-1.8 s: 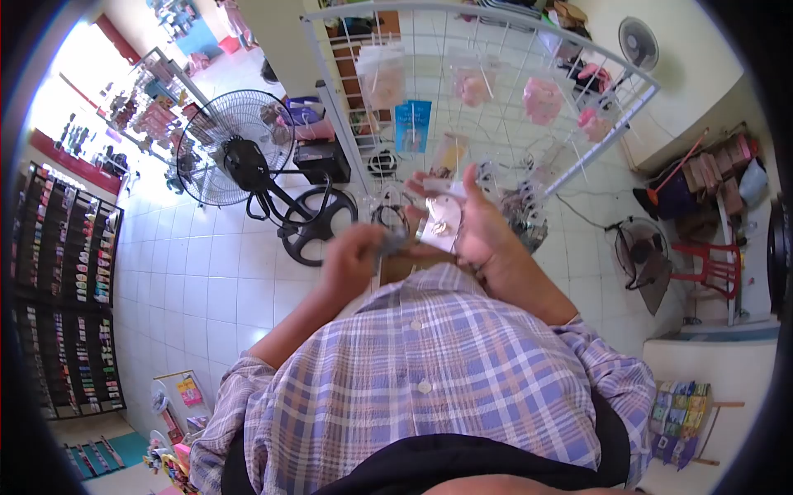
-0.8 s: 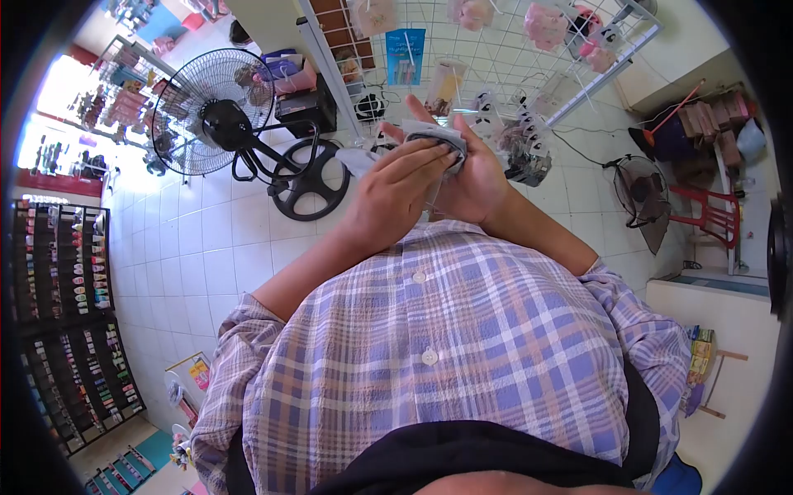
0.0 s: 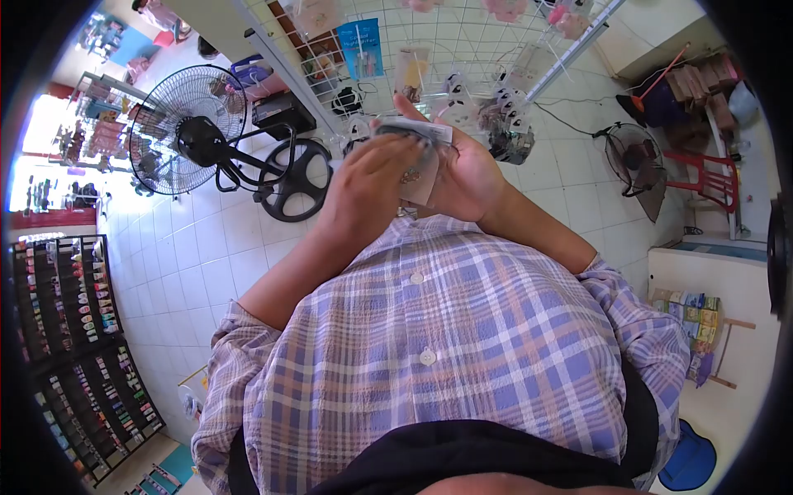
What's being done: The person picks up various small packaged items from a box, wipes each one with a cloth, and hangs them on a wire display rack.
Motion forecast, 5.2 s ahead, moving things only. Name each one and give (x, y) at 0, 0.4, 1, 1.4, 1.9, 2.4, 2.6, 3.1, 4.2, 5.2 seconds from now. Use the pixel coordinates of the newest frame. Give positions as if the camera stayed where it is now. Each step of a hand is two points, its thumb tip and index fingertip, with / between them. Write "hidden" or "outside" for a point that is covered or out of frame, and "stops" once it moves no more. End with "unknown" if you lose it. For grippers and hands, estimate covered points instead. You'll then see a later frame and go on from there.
gray cleaning cloth: (411, 141) (390, 129) (361, 167) (300, 124) (281, 73) (305, 46) hidden hidden hidden hidden
beige powder puff packet: (420, 167) (450, 157) (428, 134) (320, 69) (302, 40) (316, 22) (317, 10) outside stops
left hand: (402, 169)/(423, 152) (361, 150)/(384, 132) (349, 169)/(362, 146) (307, 69)/(306, 65) (287, 29)/(285, 37) (301, 14)/(291, 21) (304, 7)/(295, 13) (298, 41)/(277, 47) (413, 320)/(401, 323) (400, 322)/(391, 324)
right hand: (439, 118)/(398, 101) (486, 97)/(420, 96) (422, 123)/(414, 97) (320, 66)/(317, 61) (329, 11)/(336, 14) outside/(347, 0) outside (372, 35)/(387, 20) (536, 250)/(539, 255) (524, 289)/(533, 296)

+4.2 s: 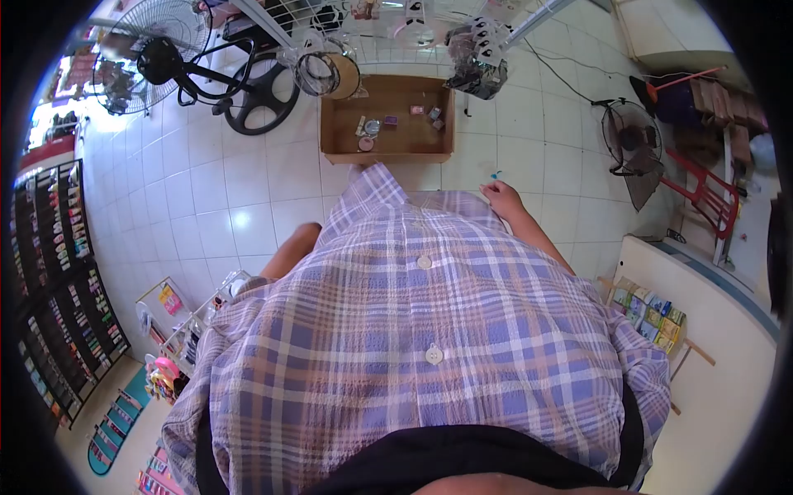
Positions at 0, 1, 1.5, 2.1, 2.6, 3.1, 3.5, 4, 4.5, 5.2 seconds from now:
gray cleaning cloth: hidden hidden (299, 262) hidden hidden (321, 177) (273, 172) (264, 206) (273, 192) (291, 128)
left hand: (332, 236)/(322, 239) (325, 238)/(318, 239) (309, 241)/(301, 249) (327, 253)/(322, 252) (325, 231)/(321, 230) (332, 165)/(329, 167) (256, 218)/(262, 206) (274, 256)/(280, 244) (287, 233)/(293, 223) (282, 195)/(289, 186)
right hand: (479, 186)/(483, 193) (460, 226)/(472, 236) (482, 250)/(493, 255) (478, 247)/(485, 252) (482, 217)/(487, 224) (475, 163)/(476, 176) (561, 191)/(569, 169) (597, 331)/(615, 295) (596, 302)/(613, 271) (589, 303)/(605, 293)

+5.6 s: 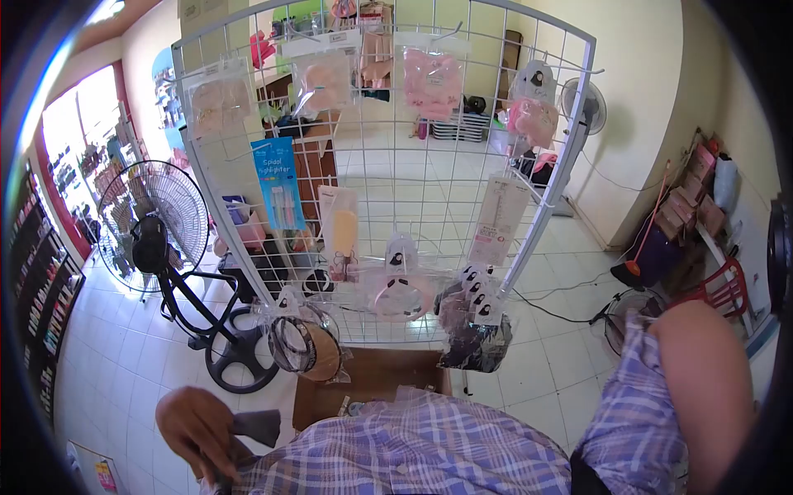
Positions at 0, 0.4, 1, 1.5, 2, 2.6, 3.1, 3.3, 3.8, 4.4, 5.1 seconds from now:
gray cleaning cloth: (252, 431) (352, 321) (416, 176) (417, 161) (449, 163) (550, 281) (564, 178) (555, 182) (456, 194) (428, 150) (551, 191)
pink sponge packet: (431, 80) (431, 80) (431, 73) (433, 71) (457, 74) (596, 206) (598, 100) (592, 105) (544, 109) (548, 107) hidden
pink sponge packet: hidden hidden hidden hidden hidden (438, 69) (438, 69) (438, 69) (438, 69) (439, 66) (603, 100)
left hand: (215, 476)/(223, 471) (361, 262)/(372, 178) (437, 103)/(389, 71) (422, 78)/(396, 78) (449, 86)/(421, 70) (563, 248)/(578, 160) (581, 128)/(583, 62) (576, 129)/(575, 68) (482, 95)/(449, 73) (437, 74)/(407, 70) (585, 109)/(586, 51)

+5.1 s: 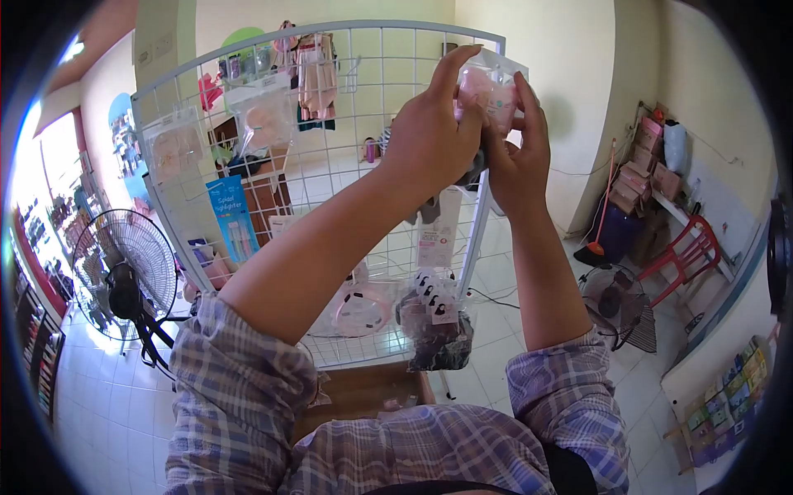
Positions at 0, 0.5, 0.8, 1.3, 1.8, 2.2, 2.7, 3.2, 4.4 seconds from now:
gray cleaning cloth: (456, 183) hidden hidden hidden (379, 232) (346, 377) (398, 390) (418, 398) (395, 464)
pink sponge packet: (488, 94) (487, 90) (476, 97) (467, 100) (485, 98) stops
round pink puff packet: hidden hidden hidden hidden hidden hidden (338, 440) (338, 440) (354, 459)
left hand: (475, 106)/(471, 55) (481, 102)/(471, 61) (460, 110)/(450, 73) (448, 149)/(433, 108) (352, 187)/(360, 192) (331, 353)/(346, 351) (311, 385)/(317, 387) (322, 459)/(323, 464) (355, 466)/(340, 466)
right hand: (482, 119)/(516, 81) (490, 114)/(515, 77) (469, 116)/(487, 78) (465, 108)/(480, 78) (438, 200)/(461, 172) (375, 384)/(367, 365) (412, 350)/(409, 347) (427, 370)/(424, 366) (386, 458)/(389, 452)

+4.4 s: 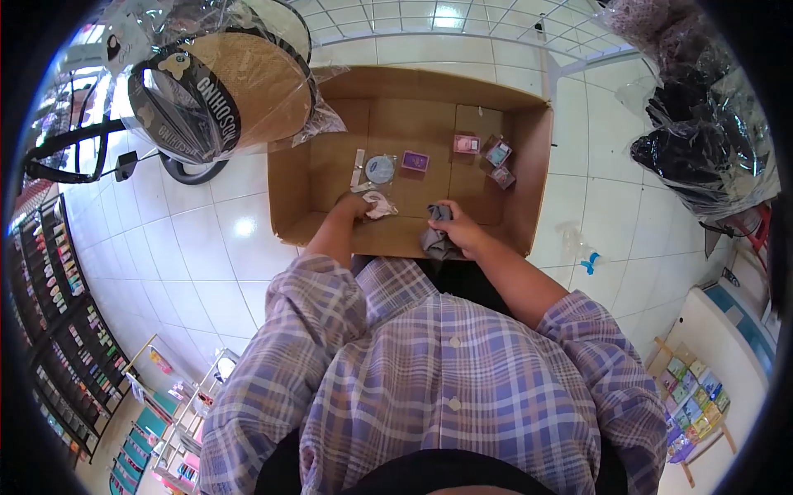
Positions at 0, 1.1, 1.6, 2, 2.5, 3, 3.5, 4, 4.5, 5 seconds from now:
gray cleaning cloth: (437, 234) (467, 217) (494, 240) (596, 407) (604, 474) outside (558, 454) (610, 457) (508, 453) (531, 333)
round pink puff packet: (377, 205) (383, 184) (434, 215) hidden hidden hidden hidden hidden hidden (662, 357)
round blue puff packet: (379, 168) (392, 174) (463, 292) hidden hidden hidden hidden hidden hidden hidden
left hand: (376, 210)/(356, 204) (381, 182)/(374, 179) (411, 199)/(417, 172) unknown
right hand: (428, 223)/(433, 207) (460, 207)/(465, 189) (456, 222)/(458, 213) (622, 443)/(620, 267) outside/(605, 415) unknown

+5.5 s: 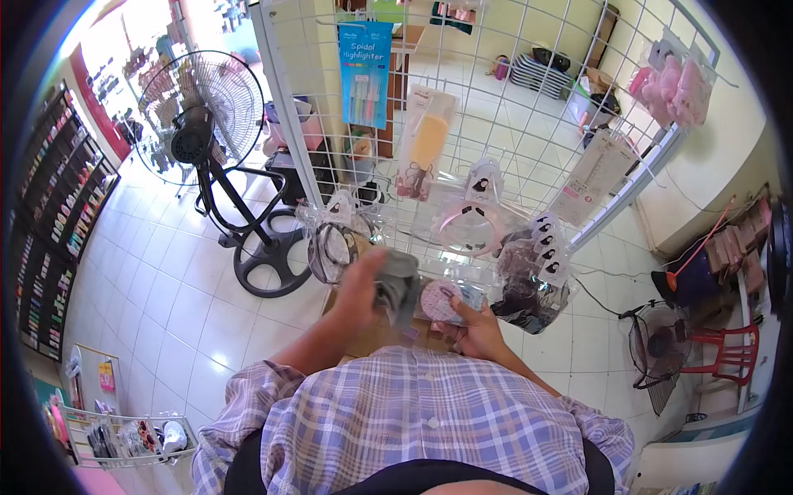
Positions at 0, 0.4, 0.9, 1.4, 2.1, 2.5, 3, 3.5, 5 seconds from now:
gray cleaning cloth: (396, 287) (395, 302) (421, 286) (399, 260) (446, 302) (445, 305) (389, 311) (379, 347) (473, 270)
round pink puff packet: (440, 299) (420, 304) (450, 297) (447, 300) hidden hidden (443, 311) (453, 326) hidden
round blue puff packet: (462, 297) (459, 304) hidden hidden hidden hidden hidden (401, 325) hidden
left hand: (370, 250)/(391, 249) (416, 302)/(406, 280) (441, 304)/(424, 272) (418, 252)/(405, 236) (441, 322)/(457, 302) (444, 316)/(447, 294) (391, 273)/(400, 274) (394, 322)/(392, 326) (470, 291)/(486, 267)
right hand: (457, 297)/(456, 285) (466, 296)/(477, 275) (490, 279)/(438, 287) (461, 298)/(438, 293) (469, 301)/(438, 296) (469, 302)/(432, 300) (470, 294)/(437, 296) (466, 316)/(451, 322) (498, 266)/(460, 253)

